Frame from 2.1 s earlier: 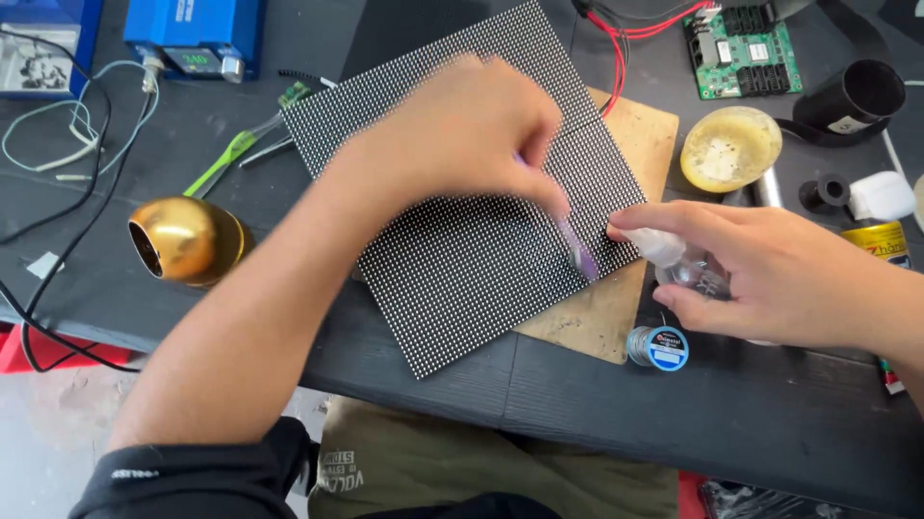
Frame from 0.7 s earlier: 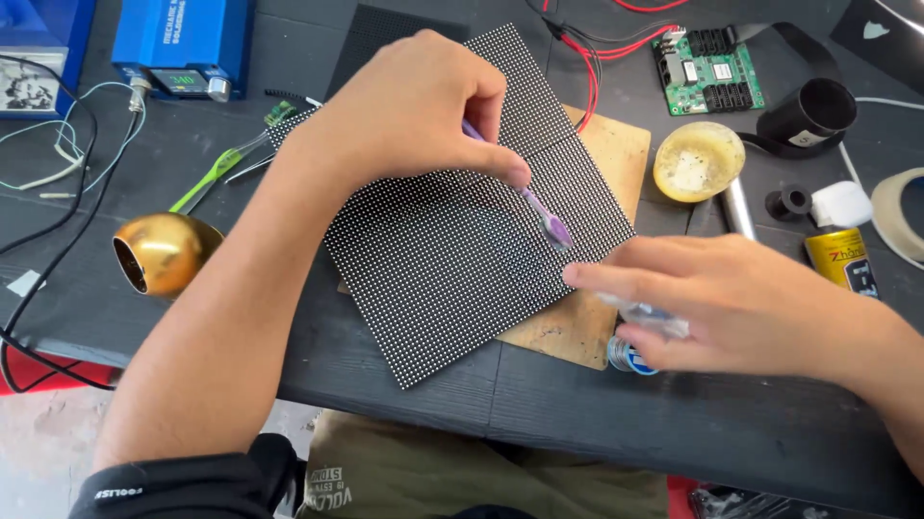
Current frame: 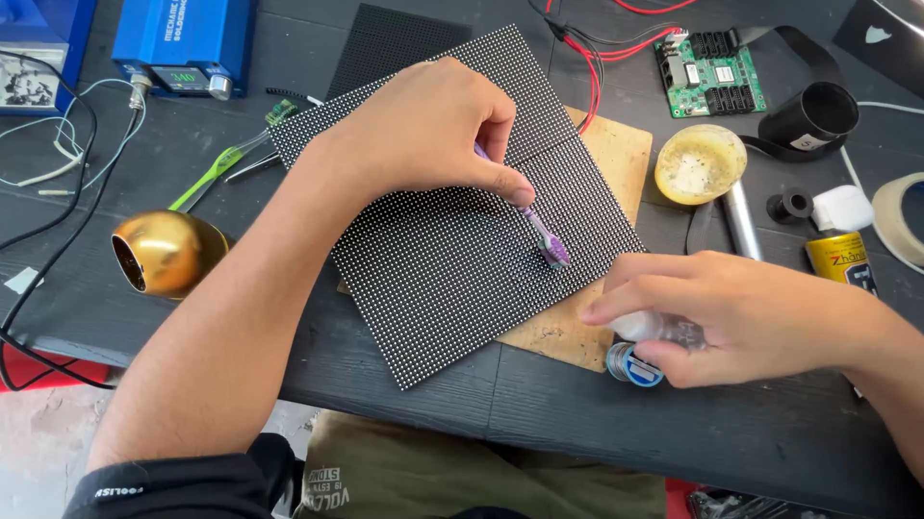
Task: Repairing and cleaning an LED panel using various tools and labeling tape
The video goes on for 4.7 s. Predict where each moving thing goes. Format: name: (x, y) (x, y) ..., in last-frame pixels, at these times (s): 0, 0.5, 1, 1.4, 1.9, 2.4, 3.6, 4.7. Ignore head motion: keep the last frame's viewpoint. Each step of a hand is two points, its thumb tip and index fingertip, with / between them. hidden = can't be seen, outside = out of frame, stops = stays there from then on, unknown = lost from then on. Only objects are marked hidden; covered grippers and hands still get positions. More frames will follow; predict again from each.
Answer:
purple and white toothbrush: (525, 211) (529, 212) (539, 219) (545, 242) (534, 217) (541, 240) (541, 228) (549, 216)
clear plastic spray bottle: (667, 330) (686, 328) (671, 283) (671, 274) (673, 289) (649, 291) (644, 263) (644, 258)
left hand: (534, 207)/(478, 170) (537, 207)/(480, 171) (546, 217)/(497, 179) (552, 240)/(504, 200) (538, 210)/(486, 177) (546, 235)/(501, 199) (541, 223)/(495, 182) (553, 209)/(497, 178)
right hand: (648, 351)/(590, 327) (646, 323)/(597, 304) (651, 311)/(631, 206) (682, 238)/(644, 190) (659, 269)/(648, 205) (630, 302)/(592, 251) (626, 282)/(600, 223) (625, 278)/(601, 219)

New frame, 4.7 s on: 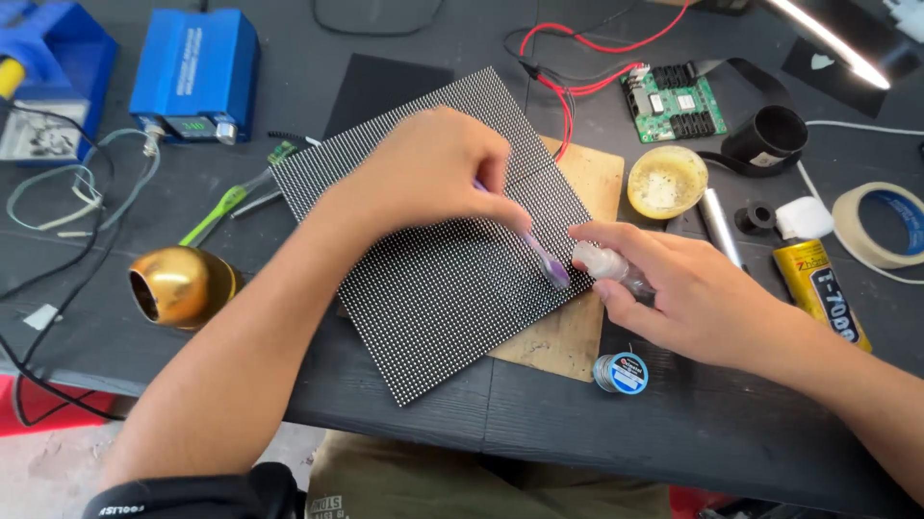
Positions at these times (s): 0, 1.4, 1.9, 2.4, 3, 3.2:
purple and white toothbrush: (525, 236) outside (133, 194) (179, 237) stops
clear plastic spray bottle: (618, 271) outside outside outside hidden hidden
left hand: (533, 231)/(481, 206) (308, 11)/(305, 1) (73, 231)/(48, 238) (93, 268)/(96, 262) (272, 307)/(314, 280) (281, 302)/(308, 263)
right hand: (602, 290)/(577, 238) outside unknown

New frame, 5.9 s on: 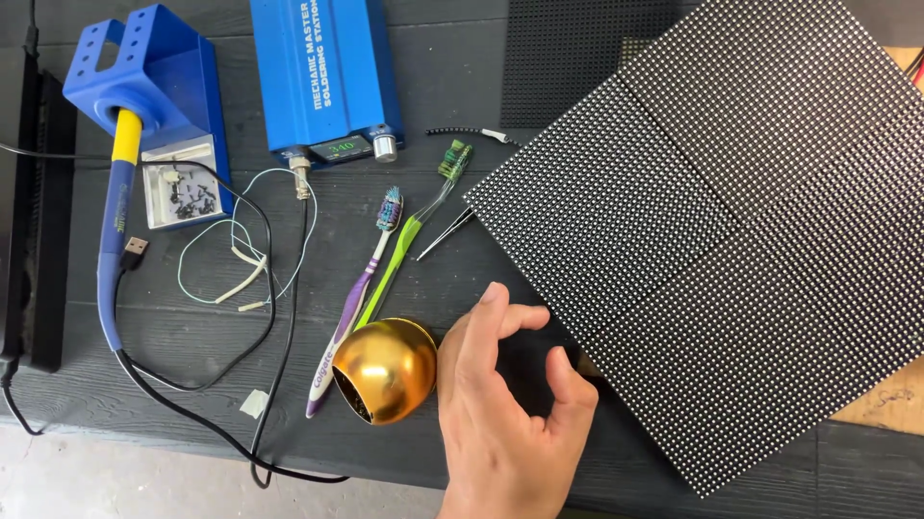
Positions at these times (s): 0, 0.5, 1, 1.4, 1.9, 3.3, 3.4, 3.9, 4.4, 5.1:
square LED panel: (729, 231) (729, 231) (729, 231) (729, 231) (729, 231) (729, 231) (729, 231) (745, 256) (758, 266) (786, 240)
left hand: (551, 347)/(492, 297) (556, 350)/(502, 300) (572, 377)/(512, 328) (596, 401)/(533, 344) (606, 422)/(546, 355) (686, 438)/(595, 361) (689, 441)/(605, 363) (596, 445)/(667, 382) (645, 455)/(727, 392) (693, 449)/(834, 421)

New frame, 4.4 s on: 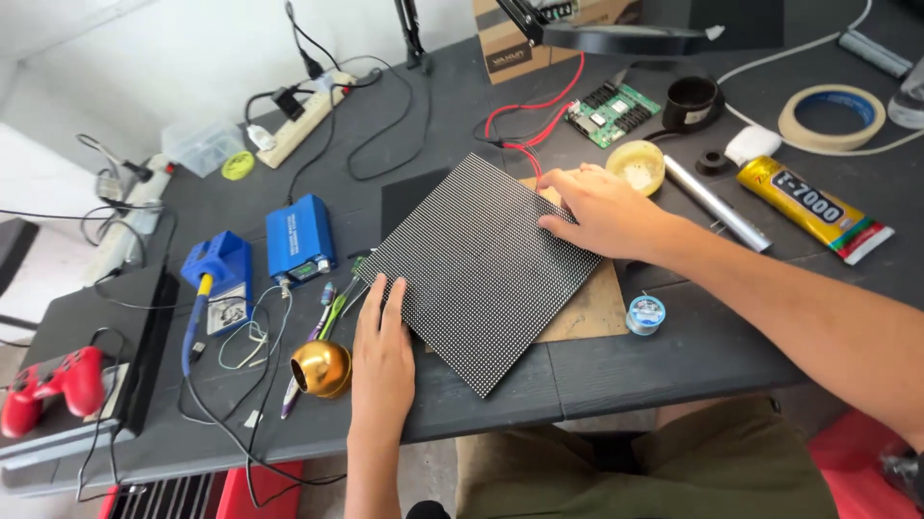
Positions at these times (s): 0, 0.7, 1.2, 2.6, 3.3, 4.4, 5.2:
square LED panel: (481, 267) (489, 253) (488, 242) (377, 124) (445, 122) (461, 128) (492, 183)
red and black power cable: (523, 146) (523, 146) (523, 146) (506, 143) (523, 143) (518, 143) (496, 115)
left hand: (397, 329)/(400, 282) (417, 323)/(426, 278) (438, 292)/(448, 257) (371, 216)/(362, 209) (398, 227)/(395, 228) (402, 236)/(394, 209) (422, 261)/(427, 223)
right hand: (542, 224)/(544, 189) (575, 182)/(563, 170) (571, 155)/(556, 155) (456, 199)/(452, 193) (457, 204)/(460, 199) (463, 204)/(479, 200) (484, 238)/(475, 211)

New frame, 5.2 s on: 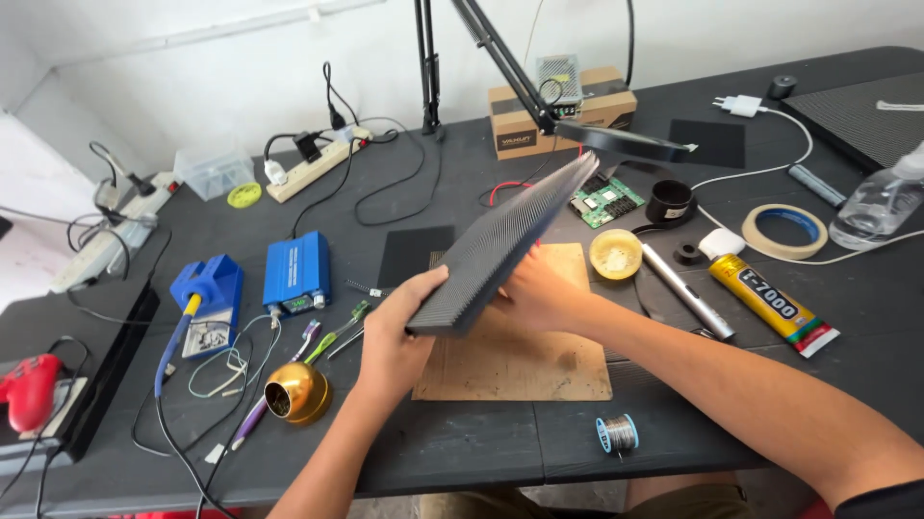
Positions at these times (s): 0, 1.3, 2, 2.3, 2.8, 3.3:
square LED panel: (502, 245) (497, 304) (503, 311) stops
red and black power cable: (508, 187) (513, 227) stops
left hand: (436, 307)/(449, 271) (427, 371)/(456, 305) (423, 382)/(395, 335) (415, 372)/(391, 338) (409, 366)/(416, 366) (409, 367)/(420, 368)
right hand: (487, 294)/(482, 268) (589, 236)/(592, 238) (585, 235)/(587, 229) (590, 238)/(590, 226) stops

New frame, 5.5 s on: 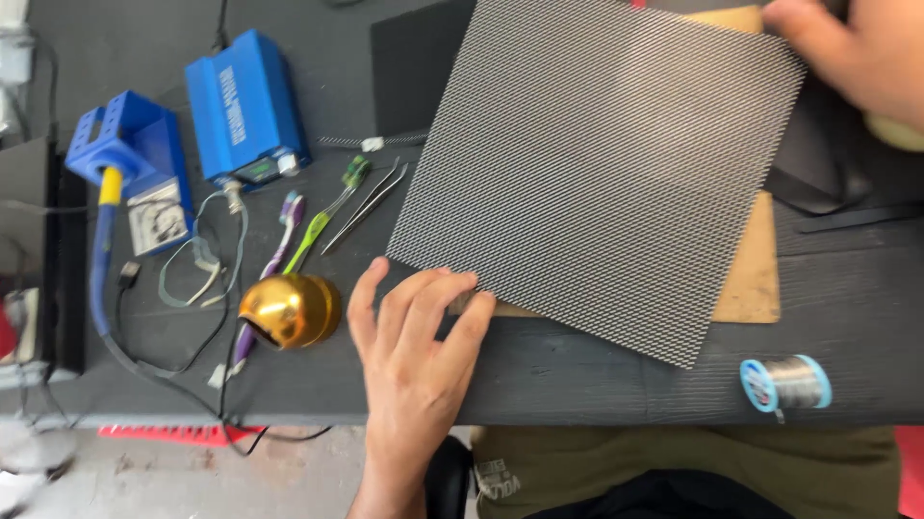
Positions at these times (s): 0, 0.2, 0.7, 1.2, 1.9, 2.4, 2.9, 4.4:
left hand: (462, 294)/(487, 304) (480, 301)/(489, 310) (486, 307)/(475, 303) (469, 305)/(440, 299) (464, 304)/(462, 291) (422, 437)/(435, 395) (216, 457)/(318, 456) (318, 392)/(358, 376)
right hand: (772, 11)/(847, 38) (766, 23)/outside (763, 23)/outside (767, 16)/outside (787, 13)/outside (793, 5)/outside (817, 30)/outside outside

